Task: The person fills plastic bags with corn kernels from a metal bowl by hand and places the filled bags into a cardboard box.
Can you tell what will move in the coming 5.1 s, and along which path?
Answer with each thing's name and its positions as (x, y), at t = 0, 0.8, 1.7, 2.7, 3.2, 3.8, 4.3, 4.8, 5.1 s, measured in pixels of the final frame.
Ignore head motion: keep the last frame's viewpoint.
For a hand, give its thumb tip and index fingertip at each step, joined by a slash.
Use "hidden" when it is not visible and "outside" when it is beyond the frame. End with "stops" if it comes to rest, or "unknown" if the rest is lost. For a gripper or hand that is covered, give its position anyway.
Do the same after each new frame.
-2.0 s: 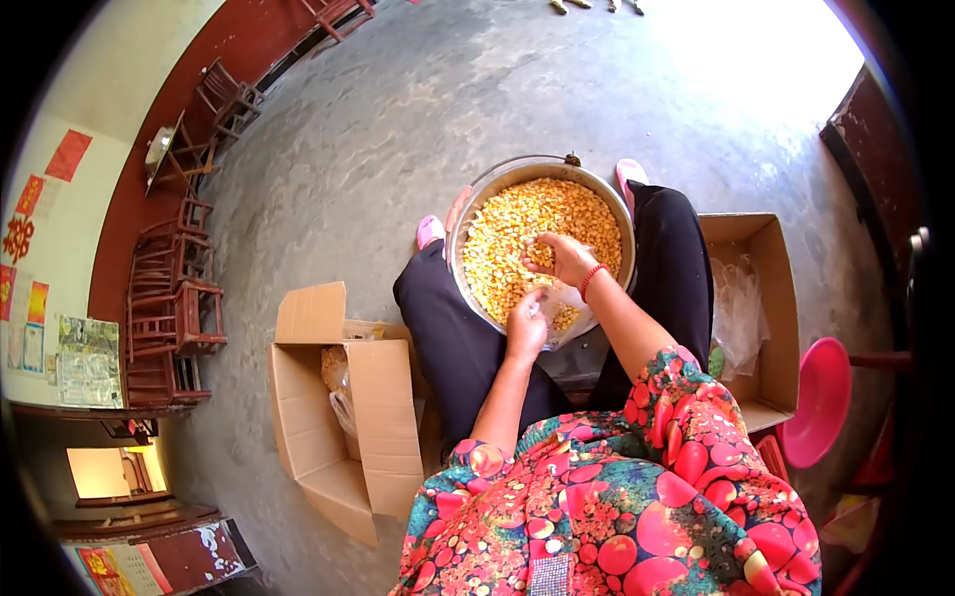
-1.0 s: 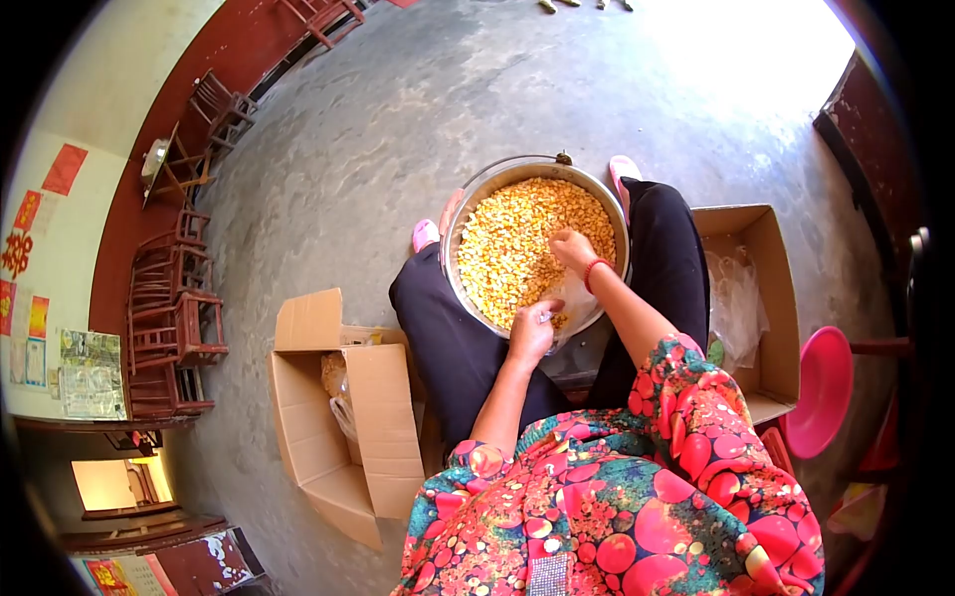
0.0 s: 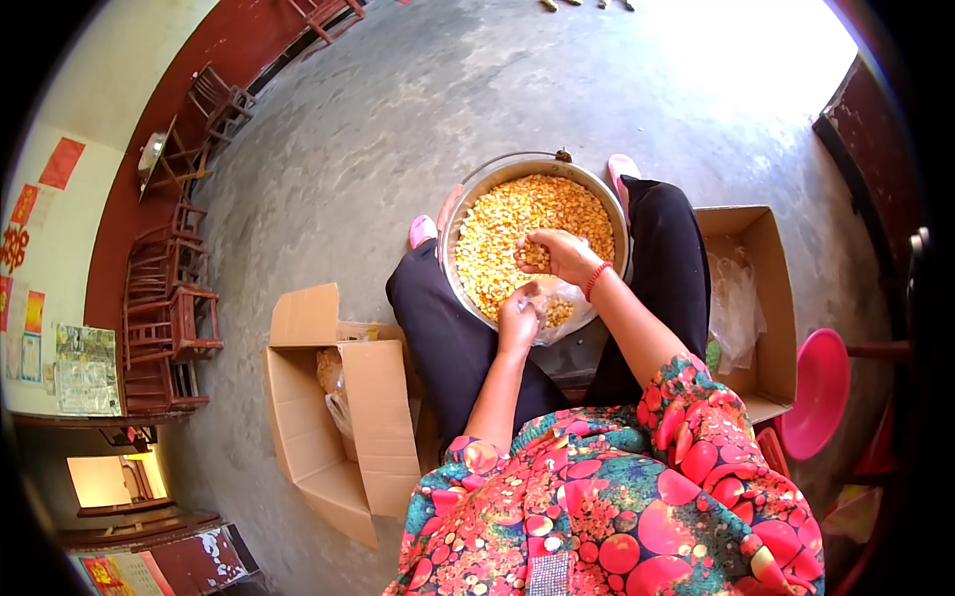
left hand: (531, 306)/(540, 287) (541, 310)/(553, 295) (535, 308)/(543, 289) (548, 309)/(560, 296) (545, 311)/(560, 302) (522, 302)/(526, 283) (541, 306)/(553, 291) (549, 315)/(565, 305) (547, 312)/(564, 302)
right hand: (533, 236)/(523, 242) (559, 234)/(552, 233) (530, 232)/(521, 235) (557, 234)/(555, 235) (513, 253)/(511, 258) (533, 256)/(523, 261) (549, 230)/(544, 238) (520, 269)/(520, 262) (511, 246)/(505, 254)

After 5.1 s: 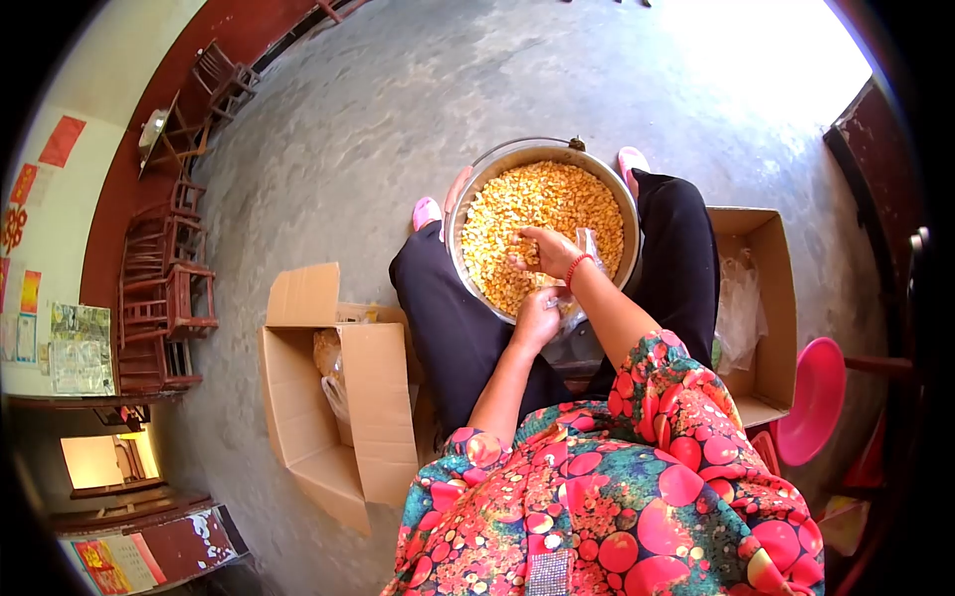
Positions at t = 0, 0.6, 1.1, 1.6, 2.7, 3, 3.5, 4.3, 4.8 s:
clear plastic bag with corn kernels: (573, 302) (561, 296) (556, 280) (565, 255) (596, 255) (596, 251) (574, 280) (572, 273) (590, 256)
left hand: (554, 301)/(571, 292) (527, 287)/(532, 263) (515, 275)/(515, 255) (519, 270)/(517, 245) (575, 297)/(581, 293) (572, 299)/(578, 300) (540, 288)/(544, 273) (565, 307)/(578, 288) (561, 304)/(568, 291)
right hand: (521, 232)/(514, 240) (546, 264)/(540, 274) (577, 304)/(571, 293) (604, 237)/(602, 194) (535, 239)/(535, 243) (526, 265)/(523, 246) (517, 210)/(509, 217) (518, 233)/(519, 245) (509, 269)/(509, 259)

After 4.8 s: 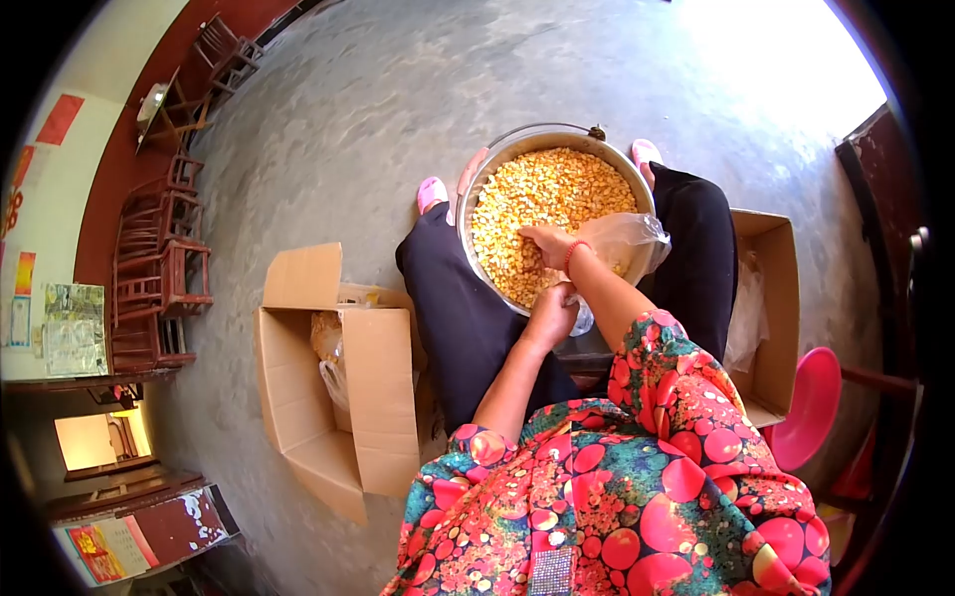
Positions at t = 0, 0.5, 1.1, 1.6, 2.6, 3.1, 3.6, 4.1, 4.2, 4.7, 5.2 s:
clear plastic bag with corn kernels: (606, 249) (585, 272) (588, 269) (605, 251) (591, 275) (604, 250) (589, 275) (589, 271) (589, 271) (602, 257) (601, 245)
left hand: (574, 297)/(582, 283) (544, 280)/(542, 254) (571, 300)/(587, 278) (571, 300)/(582, 288) (553, 285)/(558, 259) (569, 295)/(580, 282) (557, 287)/(562, 268) (548, 278)/(548, 254) (548, 277)/(548, 253) (574, 298)/(584, 286) (565, 298)/(574, 283)
right hand: (519, 256)/(519, 245) (543, 195)/(533, 208) (533, 223)/(530, 232) (514, 259)/(511, 244) (555, 245)/(553, 244) (512, 233)/(525, 240) (525, 202)/(518, 207) (579, 244)/(573, 253) (573, 246)/(570, 254) (534, 242)/(536, 244) (512, 221)/(509, 226)

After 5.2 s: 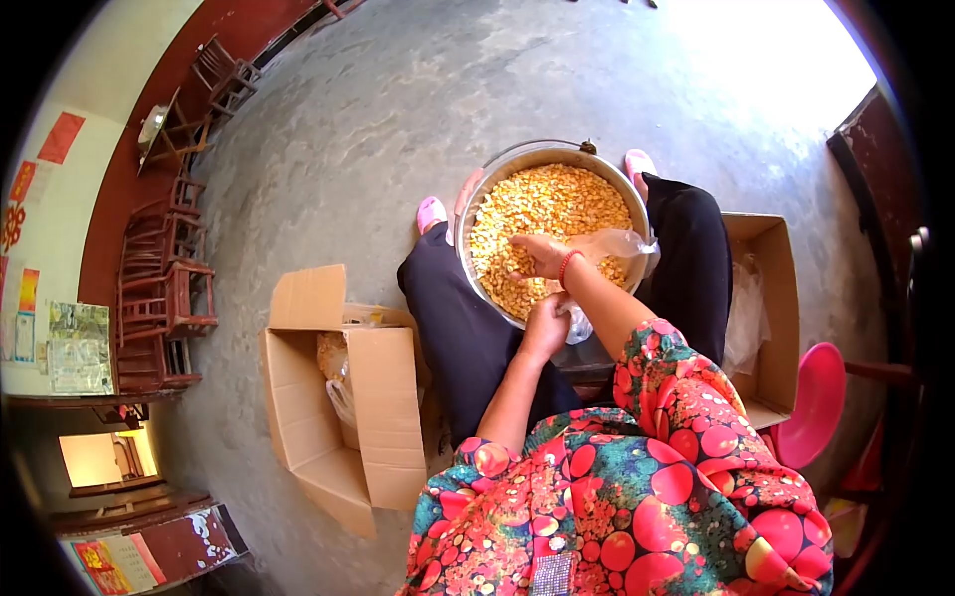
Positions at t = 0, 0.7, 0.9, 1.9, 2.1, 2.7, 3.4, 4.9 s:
clear plastic bag with corn kernels: (597, 258) (582, 282) (584, 275) (593, 291) (586, 292) (551, 311) (560, 305) (531, 319)
left hand: (564, 312)/(572, 297) (540, 295)/(538, 264) (534, 294)/(530, 262) (579, 307)/(579, 274) (561, 309)/(537, 264) (577, 302)/(558, 271) (573, 308)/(571, 292) (588, 334)/(575, 288)
right hand: (509, 239)/(506, 243) (601, 256)/(584, 237) (634, 245)/(625, 230) (583, 305)/(574, 290) (593, 299)/(582, 295) (539, 390)/(528, 380) (578, 334)/(575, 292) (564, 319)/(559, 289)

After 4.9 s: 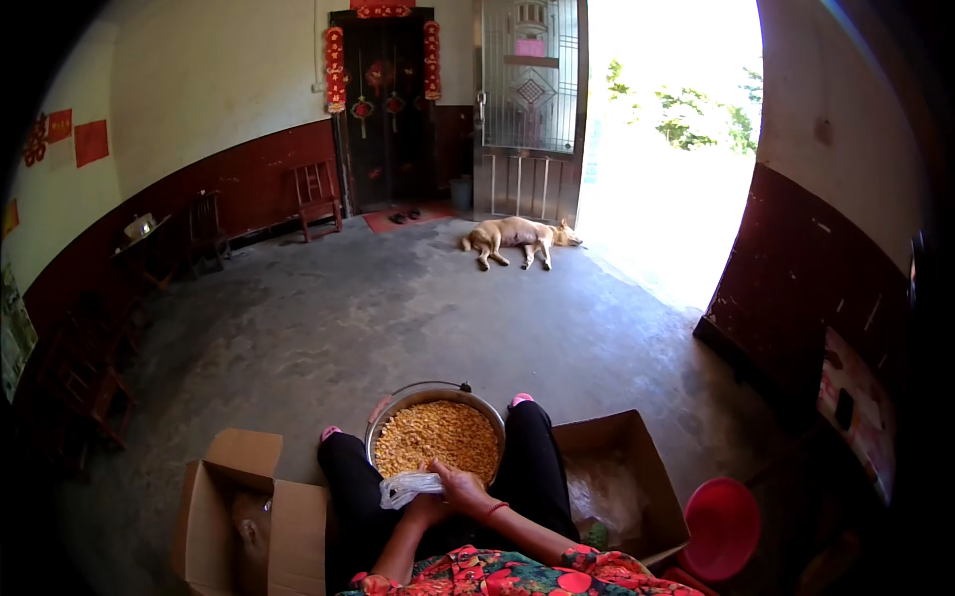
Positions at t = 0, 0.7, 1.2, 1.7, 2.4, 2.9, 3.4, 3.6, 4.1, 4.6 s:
clear plastic bag with corn kernels: (418, 487) (405, 500) (421, 481) (465, 478) (447, 509) (455, 506) (442, 510) (372, 500) (214, 510) (239, 535)
left hand: (461, 499)/(450, 469) (442, 488)/(441, 473) (445, 485)/(440, 474) (454, 497)/(453, 483) (462, 505)/(462, 490) (458, 495)/(467, 490) (451, 482)/(453, 478) (381, 467)/(383, 462) (194, 504)/(197, 510) (226, 529)/(231, 531)
right hand: (442, 486)/(437, 467) (429, 490)/(424, 485) (433, 463)/(429, 454) (434, 499)/(427, 481) (443, 495)/(431, 502) (467, 490)/(456, 481) (470, 481)/(469, 488) (478, 480)/(473, 478) (475, 488)/(470, 489) (473, 492)/(470, 491)

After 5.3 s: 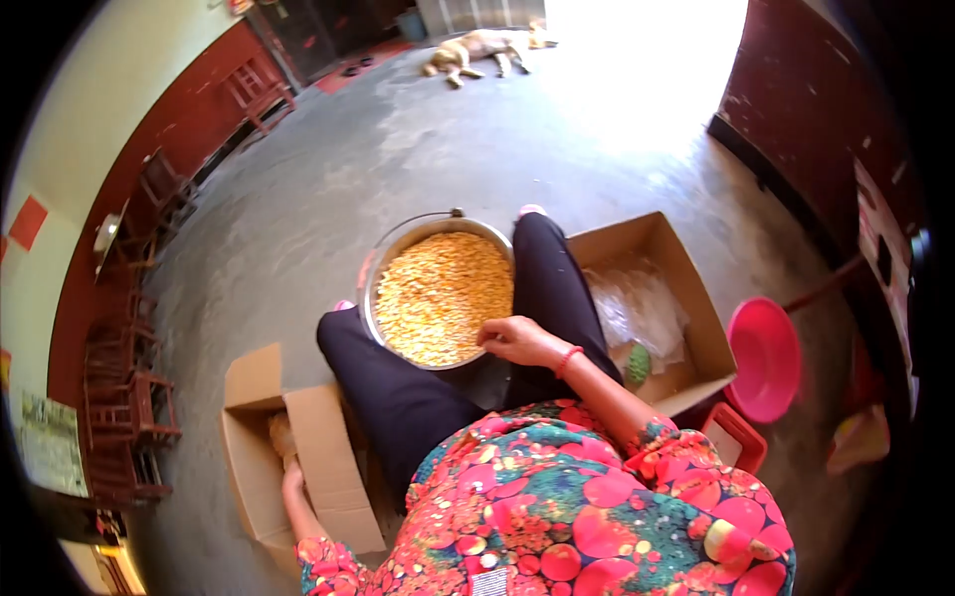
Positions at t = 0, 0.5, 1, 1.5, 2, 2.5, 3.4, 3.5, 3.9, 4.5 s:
clear plastic bag with corn kernels: (285, 446) (294, 471) stops
empty clear plastic bag: hidden hidden (614, 305) (614, 305) (614, 303) (632, 299) (425, 327) (419, 326) (433, 331) (429, 308)
left hand: (319, 462)/(325, 457) (345, 326)/(352, 317) (478, 346)/(482, 343) (478, 347)/(483, 344) (476, 348)/(480, 346) (477, 350)/(480, 346) (413, 326)/(408, 315) (420, 324)/(415, 319) (428, 338)/(432, 338) (378, 332)/(373, 326)
right hand: (488, 344)/(483, 341) (582, 275)/(575, 273) (598, 362)/(606, 358) (615, 347)/(619, 339) (618, 345)/(618, 338) (652, 324)/(647, 321) (478, 390)/(468, 374) (464, 358)/(458, 332) (452, 292)/(451, 302) (489, 281)/(490, 267)

